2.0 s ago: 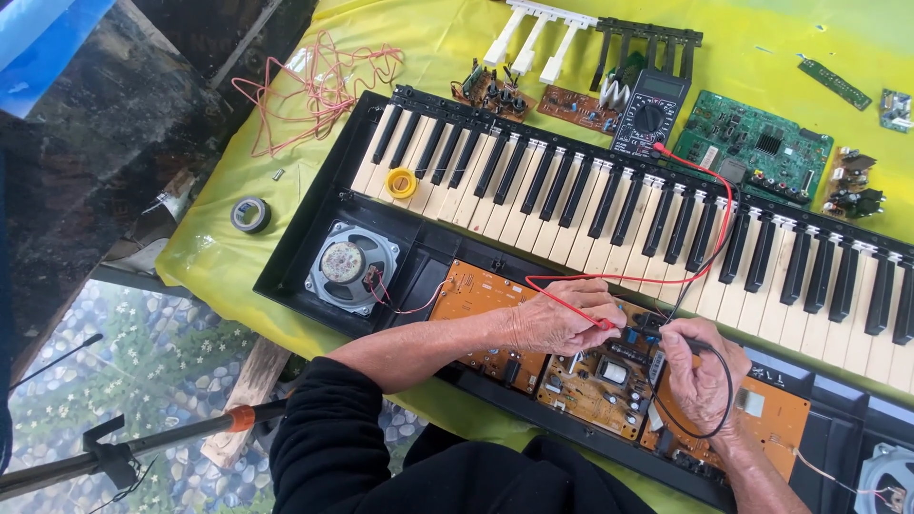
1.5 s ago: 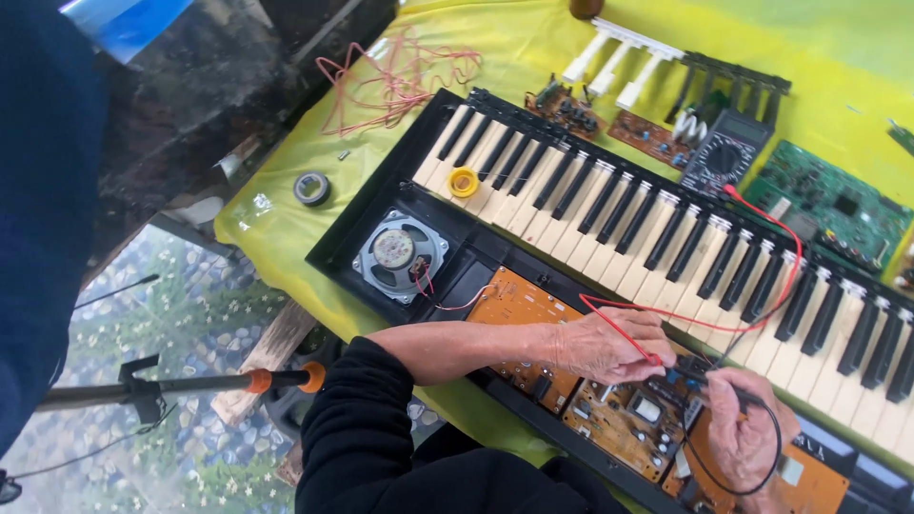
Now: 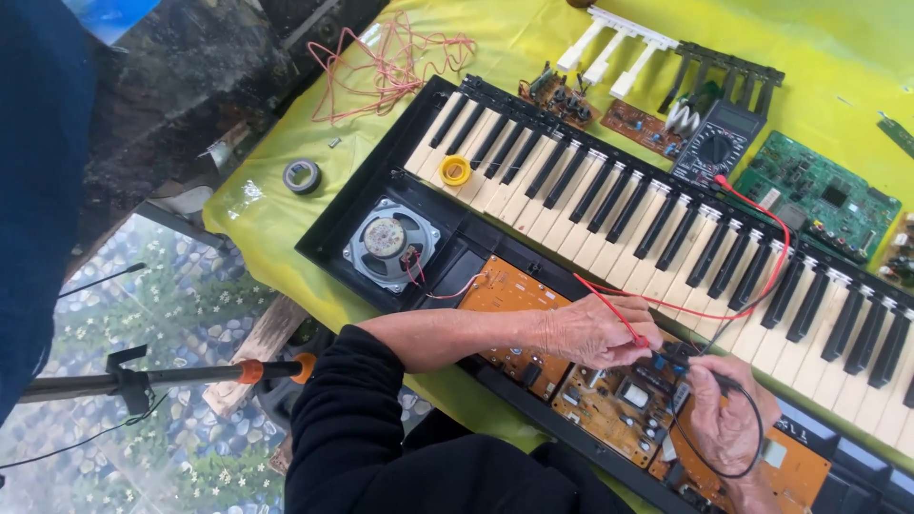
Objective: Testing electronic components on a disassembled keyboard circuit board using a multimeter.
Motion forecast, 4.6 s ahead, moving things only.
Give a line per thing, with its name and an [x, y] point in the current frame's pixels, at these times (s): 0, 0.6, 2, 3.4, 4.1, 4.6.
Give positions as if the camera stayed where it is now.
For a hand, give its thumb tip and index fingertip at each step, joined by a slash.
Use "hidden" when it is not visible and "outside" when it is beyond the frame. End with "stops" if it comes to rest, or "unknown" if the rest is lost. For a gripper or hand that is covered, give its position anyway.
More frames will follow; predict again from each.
left hand: [643, 346]/[650, 348] [648, 349]/[654, 351] [663, 357]/[668, 361] [649, 355]/[656, 357] [656, 358]/[662, 360] [654, 362]/[661, 364]
right hand: [697, 365]/[696, 358] [703, 368]/[697, 365] [707, 366]/[699, 369] [712, 364]/[701, 371] [707, 370]/[695, 376] [716, 370]/[705, 375]

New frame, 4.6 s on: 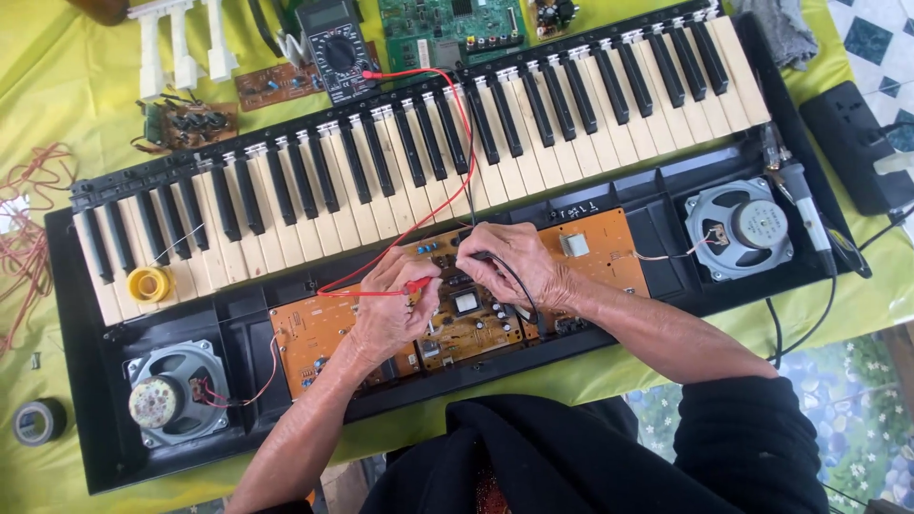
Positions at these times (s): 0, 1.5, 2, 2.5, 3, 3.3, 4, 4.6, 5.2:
red multimeter probe with lead: [418, 284] [368, 302] [381, 292] [388, 286] [424, 314] [514, 378] [515, 388] [557, 348] [598, 152]
black multimeter probe with lead: [476, 256] [517, 263] [514, 267] [515, 266] [518, 281] [493, 314] [570, 379] [639, 363] [652, 145]
left hand: [436, 278]/[439, 276] [386, 294]/[390, 287] [395, 286]/[398, 280] [402, 278]/[406, 270] [435, 307]/[437, 308] [496, 392]/[489, 381] [507, 398]/[491, 395] [570, 204]/[537, 126] [510, 67]/[502, 52]
right hand: [460, 252]/[459, 262] [532, 278]/[518, 263] [524, 282]/[514, 268] [533, 277]/[516, 264] [539, 293]/[521, 279] [494, 345]/[465, 319] [581, 378]/[552, 404] [670, 331]/[630, 362] [687, 116]/[683, 116]

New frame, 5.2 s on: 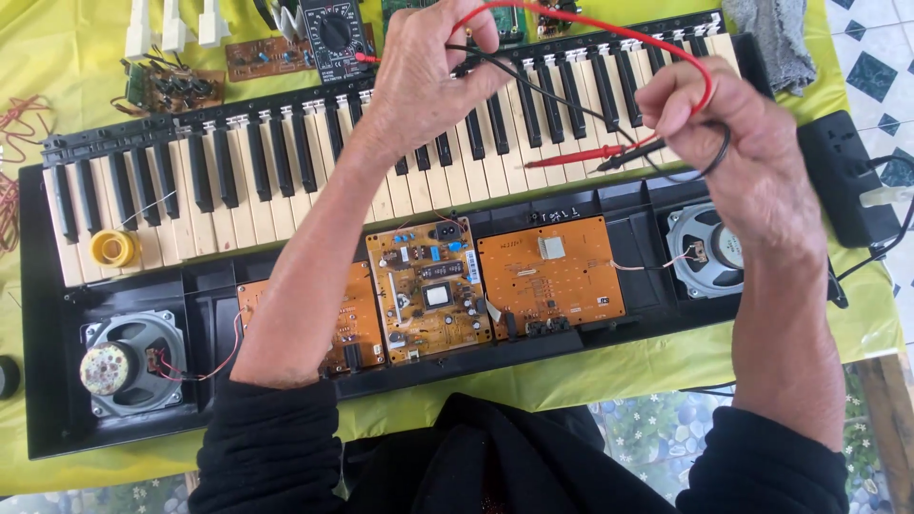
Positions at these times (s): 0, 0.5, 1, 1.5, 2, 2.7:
red multimeter probe with lead: [578, 156] [637, 39] [751, 90] [750, 116] [863, 29] [736, 50]
black multimeter probe with lead: [633, 154] [676, 28] [717, 87] [765, 114] [824, 83] [734, 56]
left hand: [499, 60]/[491, 44] [464, 19]/[457, 60] outside outside [580, 26]/outside [487, 209]/[497, 179]
right hand: [670, 128]/[664, 126] outside [714, 33]/[685, 36] outside/[761, 19] outside [744, 53]/[733, 47]

